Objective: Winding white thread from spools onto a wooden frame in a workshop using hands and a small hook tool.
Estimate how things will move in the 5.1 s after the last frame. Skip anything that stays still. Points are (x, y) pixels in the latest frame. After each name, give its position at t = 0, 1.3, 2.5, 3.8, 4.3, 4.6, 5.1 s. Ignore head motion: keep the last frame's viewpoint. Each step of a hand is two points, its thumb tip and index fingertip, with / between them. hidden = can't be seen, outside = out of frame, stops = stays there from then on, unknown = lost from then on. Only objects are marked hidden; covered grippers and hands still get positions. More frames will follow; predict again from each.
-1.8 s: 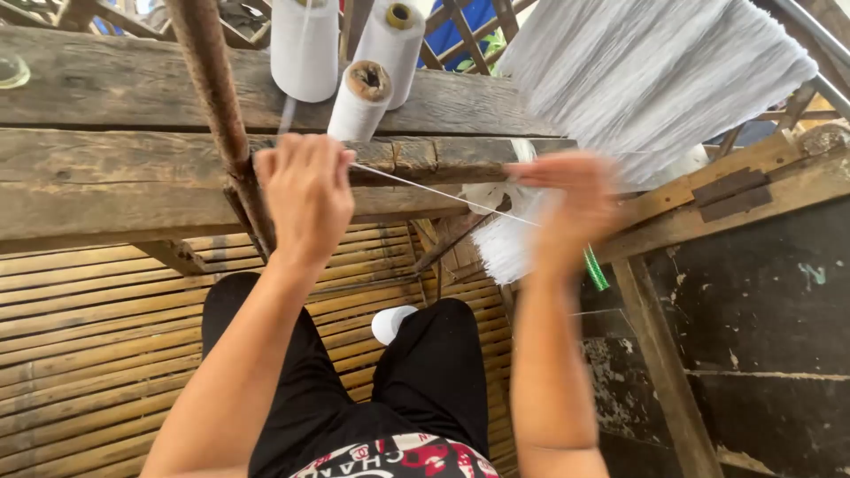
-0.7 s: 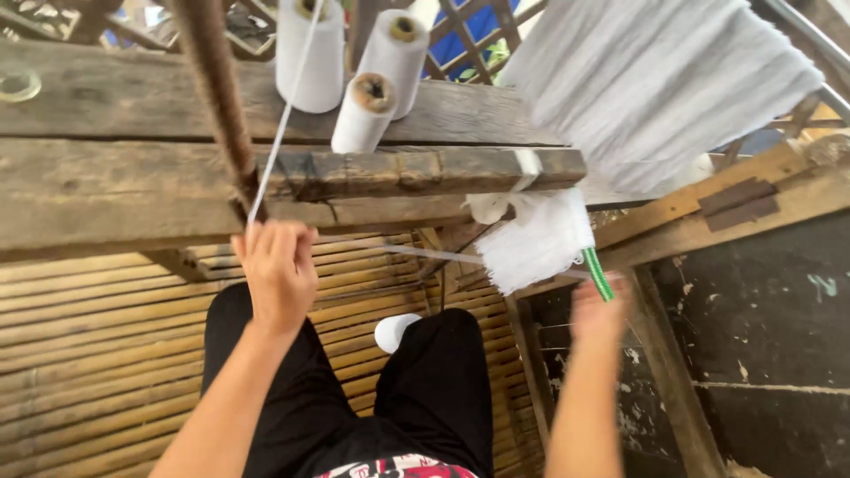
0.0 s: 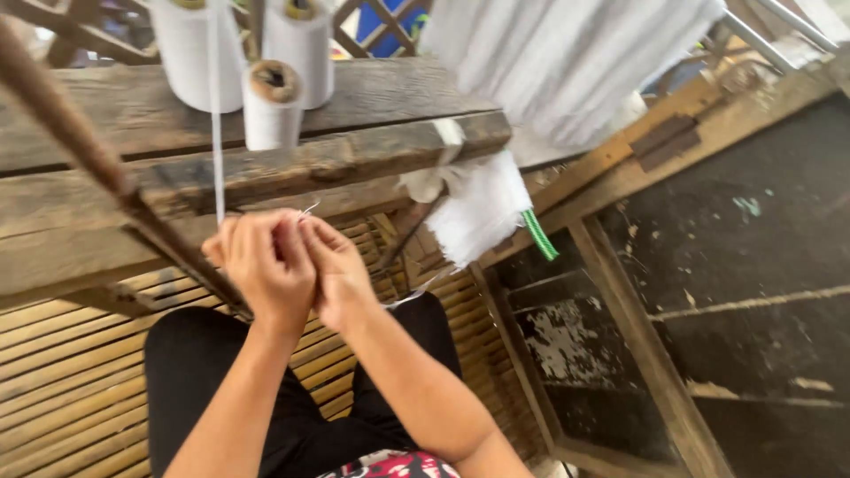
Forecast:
white thread: (220, 193) (153, 197) (222, 149) (285, 234) (255, 199) (148, 218) (262, 196)
left hand: (293, 215)/(291, 225) (255, 223)/(259, 241) (287, 171)/(282, 190) (220, 230)/(221, 247) (311, 223)/(309, 238) (217, 235)/(217, 248) (318, 217)/(316, 228)
right hand: (305, 223)/(293, 217) (494, 248)/(498, 251) (316, 225)/(312, 226) (574, 223)/(567, 234) (319, 229)/(310, 228) (579, 232)/(568, 240) (315, 226)/(310, 222)

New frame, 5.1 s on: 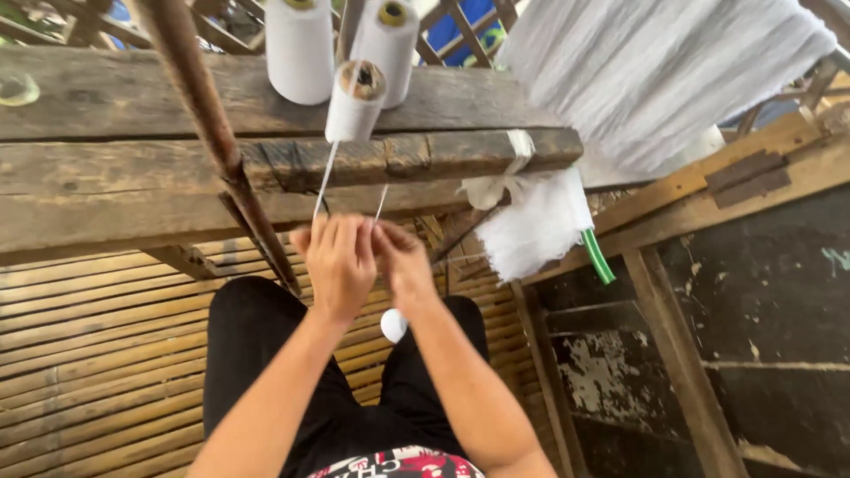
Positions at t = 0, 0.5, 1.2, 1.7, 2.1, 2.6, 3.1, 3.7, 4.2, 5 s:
white thread: (321, 193) (386, 183) (376, 209) (326, 219) (279, 170) (304, 220) (364, 223) (285, 118) (311, 179) (293, 120)
left hand: (371, 220)/(367, 230) (331, 152)/(323, 168) (307, 188)/(300, 203) (366, 265)/(363, 275) (361, 209)/(355, 228) (345, 264)/(343, 277) (290, 201)/(281, 217) (340, 141)/(326, 160) (371, 229)/(365, 246) (348, 143)/(336, 164)
right hand: (366, 227)/(361, 222) (618, 200)/(530, 175) (685, 201)/(696, 217) (384, 264)/(375, 262) (513, 290)/(511, 291) (424, 255)/(408, 244) (742, 210)/(728, 225) (402, 206)/(392, 215) (377, 230)/(366, 218) (412, 206)/(405, 208)

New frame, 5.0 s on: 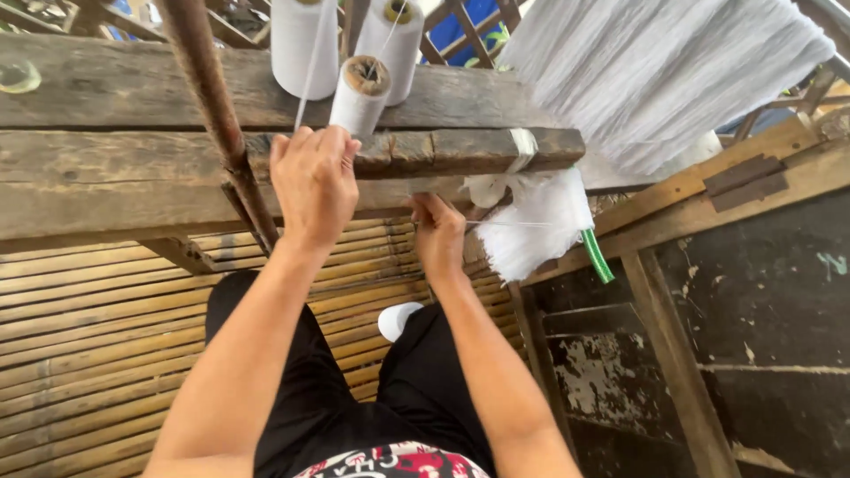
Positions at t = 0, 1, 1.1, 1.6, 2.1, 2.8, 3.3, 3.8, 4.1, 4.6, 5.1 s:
white thread: (300, 113) (384, 174) (294, 120) (374, 220) (328, 191) (325, 194) (299, 189) (382, 186) (378, 215) (392, 260) (380, 177)
left hand: (353, 137)/(341, 157) (343, 147)/(333, 166) (345, 147)/(335, 165) (296, 202)/(296, 214) (373, 222)/(372, 230) (353, 252)/(350, 264) (341, 247)/(339, 261) (414, 239)/(415, 253) (419, 276)/(411, 292) (360, 247)/(357, 264) (342, 149)/(331, 167)
right hand: (413, 203)/(406, 204) (461, 180)/(444, 184) (418, 205)/(407, 206) (650, 251)/(653, 258) (374, 226)/(366, 225) (558, 263)/(569, 259) (691, 251)/(693, 233) (412, 296)/(401, 283) (417, 277)/(415, 273) (619, 283)/(598, 284) (426, 197)/(409, 198)

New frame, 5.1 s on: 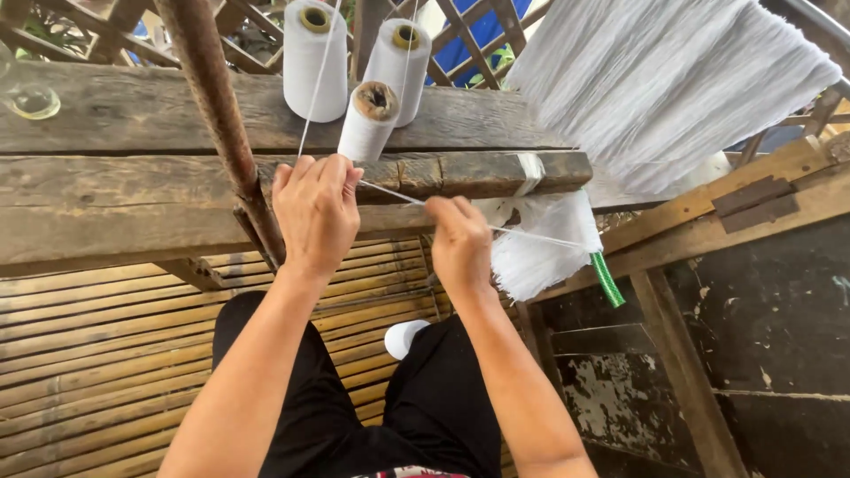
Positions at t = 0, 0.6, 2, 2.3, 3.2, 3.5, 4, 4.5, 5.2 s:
white thread: (392, 193) (341, 197) (339, 188) (268, 196) (332, 182) (374, 275) (324, 127) (277, 202) (314, 159)
left hand: (356, 166)/(345, 184) (390, 259)/(388, 276) (387, 249)/(387, 269) (327, 230)/(324, 246) (388, 210)/(383, 229) (352, 266)/(352, 277) (371, 153)/(361, 172) (320, 245)/(321, 257) (378, 193)/(371, 211)
right hand: (437, 212)/(420, 213) (391, 262)/(383, 254) (394, 248)/(387, 248) (625, 269)/(622, 275) (387, 233)/(372, 226) (518, 301)/(530, 297) (431, 217)/(421, 220) (588, 283)/(583, 297) (383, 225)/(370, 213)

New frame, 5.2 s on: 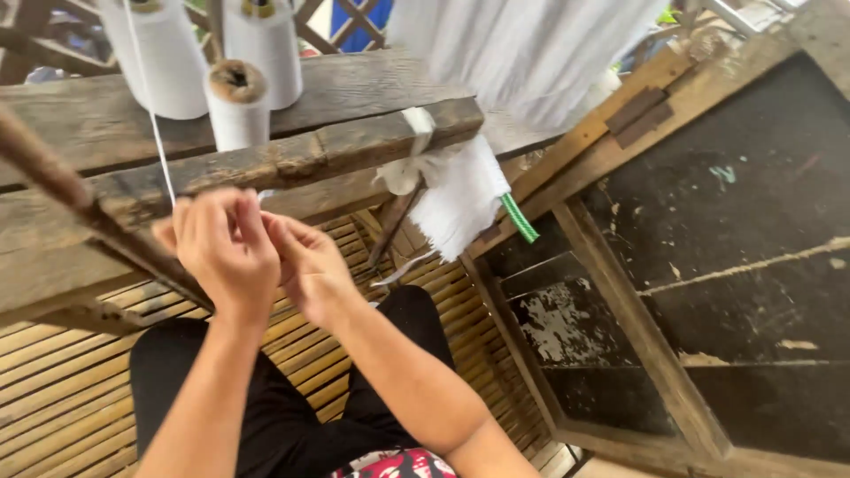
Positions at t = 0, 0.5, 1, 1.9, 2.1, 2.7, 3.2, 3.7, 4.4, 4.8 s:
white thread: (165, 166) (289, 239) (221, 204) (215, 202) (173, 238) (211, 164) (292, 187) (236, 222) (219, 191) (121, 183)
left hand: (251, 188)/(250, 210) (215, 235)/(229, 252) (284, 225)/(282, 240) (283, 230)/(282, 243) (237, 262)/(236, 271) (271, 182)/(269, 198) (219, 171)/(215, 188) (290, 254)/(290, 261) (285, 216)/(279, 233) (258, 215)/(262, 234)
right hand: (276, 220)/(259, 211) (560, 203)/(554, 212) (290, 233)/(279, 231) (290, 232)/(280, 226) (437, 246)/(436, 249) (309, 212)/(302, 213) (568, 107)/(564, 126) (347, 248)/(342, 246) (289, 229)/(281, 224) (416, 249)/(411, 248)

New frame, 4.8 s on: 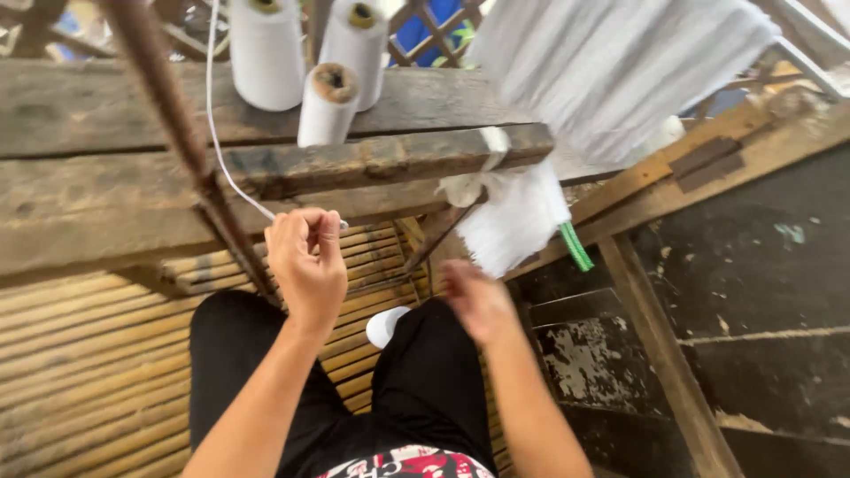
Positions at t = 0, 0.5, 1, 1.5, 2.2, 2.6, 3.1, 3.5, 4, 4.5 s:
white thread: (222, 166) (291, 236) (351, 180) (254, 228) (303, 205) (362, 192) (292, 227) (371, 182) (282, 238) (274, 132)
left hand: (330, 212)/(331, 230) (328, 276)/(331, 287) (323, 156)/(311, 173) (304, 257)/(307, 270) (352, 247)/(348, 261) (297, 170)/(292, 187) (342, 266)/(337, 276) (314, 155)/(305, 170) (332, 269)/(330, 279) (329, 159)/(322, 176)
right hand: (460, 265)/(455, 263) (453, 279)/(460, 278) (388, 200)/(375, 210) (479, 268)/(482, 275) (356, 241)/(348, 244) (648, 157)/(637, 172) (383, 262)/(378, 265) (569, 156)/(520, 163) (433, 283)/(431, 275) (402, 209)/(392, 213)

